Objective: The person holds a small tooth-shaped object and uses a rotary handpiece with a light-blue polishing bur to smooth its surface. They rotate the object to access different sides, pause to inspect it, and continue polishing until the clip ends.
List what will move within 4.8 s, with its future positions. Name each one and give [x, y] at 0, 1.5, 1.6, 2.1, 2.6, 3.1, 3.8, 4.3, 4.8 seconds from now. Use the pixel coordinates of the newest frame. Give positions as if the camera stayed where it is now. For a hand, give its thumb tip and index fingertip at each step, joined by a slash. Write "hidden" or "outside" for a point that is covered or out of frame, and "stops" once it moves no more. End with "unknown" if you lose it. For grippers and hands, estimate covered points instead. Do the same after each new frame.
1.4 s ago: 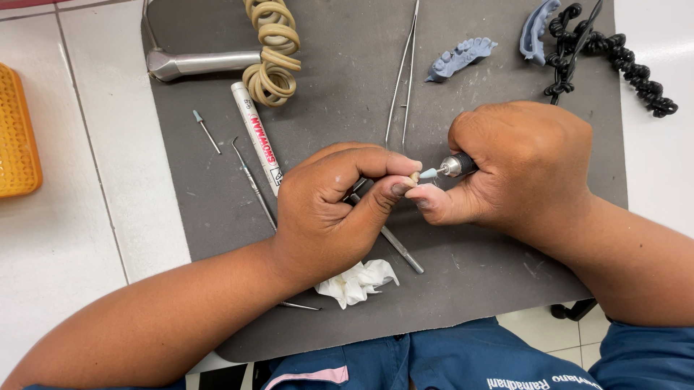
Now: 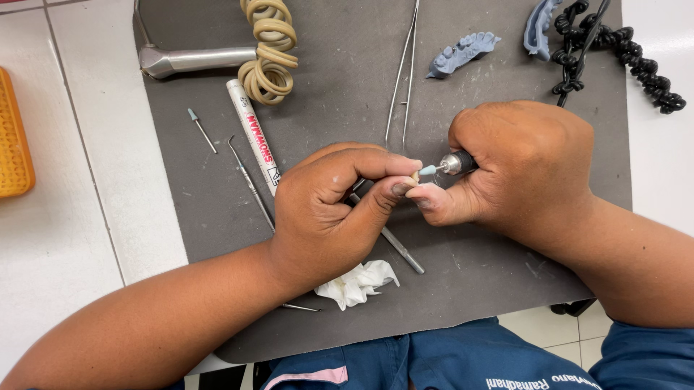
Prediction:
small tooth-shaped dental crown: [415, 177] [415, 174] [415, 174] [421, 178] [418, 190] stops
black rotary handpiece with light-blue bur: [464, 161] [486, 208] [486, 207] [488, 208] [478, 165] [472, 174] stops
left hand: [408, 181]/[407, 166] [400, 176]/[423, 172] [401, 178]/[423, 174] [404, 183]/[421, 182] [403, 197]/[410, 196] [409, 205]/[413, 201] [409, 204]/[409, 206] [409, 202]/[409, 204] [408, 200]/[413, 199]
right hand: [405, 207]/[482, 166] [411, 180]/[430, 160] [410, 182]/[431, 161] [413, 188]/[433, 169] [409, 198]/[486, 156] [404, 202]/[485, 161] [405, 206]/[482, 165] [405, 207]/[482, 164] [406, 201]/[481, 169]

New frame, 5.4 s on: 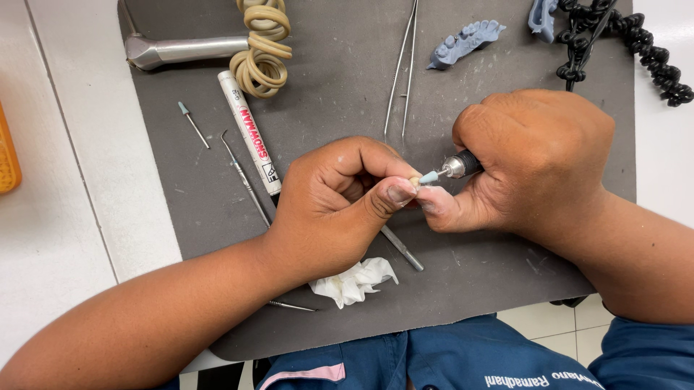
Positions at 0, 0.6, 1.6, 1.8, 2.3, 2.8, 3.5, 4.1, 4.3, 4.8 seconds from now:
small tooth-shaped dental crown: [415, 181] [402, 155] [409, 168] [414, 180] [413, 180] [416, 183] [421, 187] [422, 184] [418, 172] [422, 177]
black rotary handpiece with light-blue bur: [470, 161] [663, 105] [478, 188] [479, 180] [472, 172] [469, 161] [470, 165] [474, 166] [484, 170] [487, 203]
left hand: [404, 191]/[409, 190] [389, 168]/[396, 169] [395, 176]/[405, 172] [400, 187]/[404, 183] [399, 180]/[409, 183] [400, 182]/[408, 186] [408, 186]/[415, 189] [404, 181]/[415, 188] [399, 169]/[418, 181] [407, 172]/[424, 181]
right hand: [403, 197]/[482, 158] [511, 124]/[590, 120] [408, 256]/[461, 209] [406, 247]/[460, 200] [406, 199]/[469, 159] [399, 192]/[476, 154] [401, 195]/[480, 156] [405, 203]/[482, 158] [413, 192]/[466, 150] [416, 187]/[431, 163]

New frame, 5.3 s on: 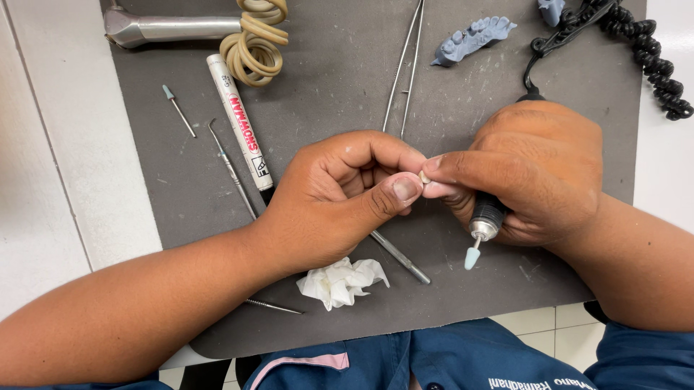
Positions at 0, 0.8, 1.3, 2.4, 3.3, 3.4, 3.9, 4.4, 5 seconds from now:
small tooth-shaped dental crown: [424, 178] [434, 210] [432, 209] [429, 201] [423, 178] [425, 178] [425, 175] [421, 178] [437, 214]
black rotary handpiece with light-blue bur: [490, 206] [484, 179] [479, 183] [475, 178] [500, 204] [504, 203] [503, 201] [498, 208] [486, 183]
left hand: [408, 187]/[427, 175] [418, 215]/[426, 212] [418, 212]/[425, 208] [415, 203]/[423, 201] [413, 188]/[421, 180] [413, 185]/[424, 181] [411, 183]/[426, 175] [414, 193]/[421, 176] [427, 225]/[419, 213]
right hand: [415, 187]/[433, 166] [419, 228]/[504, 162] [414, 235]/[501, 169] [414, 229]/[494, 167] [431, 186]/[435, 166] [426, 184]/[437, 166] [421, 181]/[437, 168] [432, 176]/[441, 169] [417, 235]/[483, 168]

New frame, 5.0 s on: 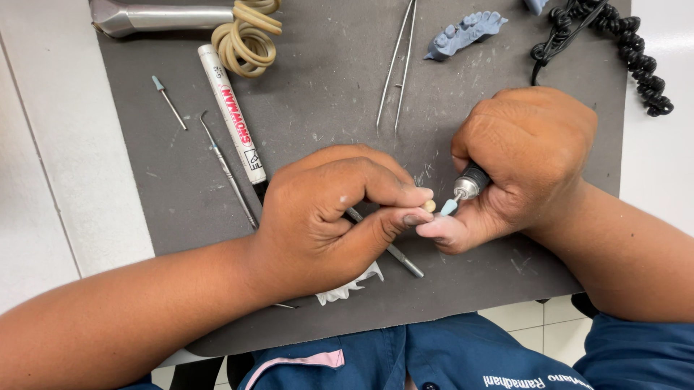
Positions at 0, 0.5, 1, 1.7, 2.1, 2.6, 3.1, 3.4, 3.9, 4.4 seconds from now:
small tooth-shaped dental crown: [429, 206] [437, 212] [447, 226] [450, 229] [449, 230] [449, 229] [448, 229] [446, 226] [445, 217] [447, 212]
black rotary handpiece with light-blue bur: [476, 175] [479, 179] [486, 189] [481, 191] [481, 189] [479, 191] [480, 188] [477, 190] [479, 183] [483, 177]
left hand: [420, 217]/[411, 205] [427, 224]/[421, 208] [434, 229]/[439, 214] [430, 230]/[443, 222] [430, 228]/[442, 220] [431, 231]/[442, 218] [433, 232]/[439, 219] [436, 233]/[440, 218] [435, 228]/[433, 214] [436, 222]/[432, 209]
right hand: [409, 228]/[474, 162] [415, 230]/[479, 166] [420, 230]/[480, 172] [423, 236]/[478, 170] [424, 238]/[477, 170] [425, 231]/[476, 171] [425, 237]/[476, 170] [426, 238]/[476, 170] [425, 245]/[480, 168] [428, 233]/[482, 165]

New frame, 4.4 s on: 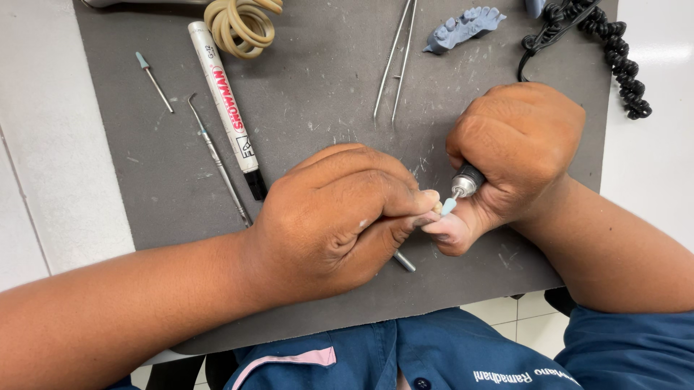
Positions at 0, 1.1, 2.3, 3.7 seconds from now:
small tooth-shaped dental crown: [438, 207] [436, 200] [438, 203] [363, 59]
black rotary handpiece with light-blue bur: [472, 173] [474, 170] [472, 174] [425, 29]
left hand: [427, 216]/[425, 203] [426, 213]/[422, 198] [434, 212]/[425, 200] [354, 9]/[324, 12]
right hand: [417, 228]/[470, 162] [420, 228]/[473, 158] [420, 231]/[470, 160] [409, 50]/[410, 20]

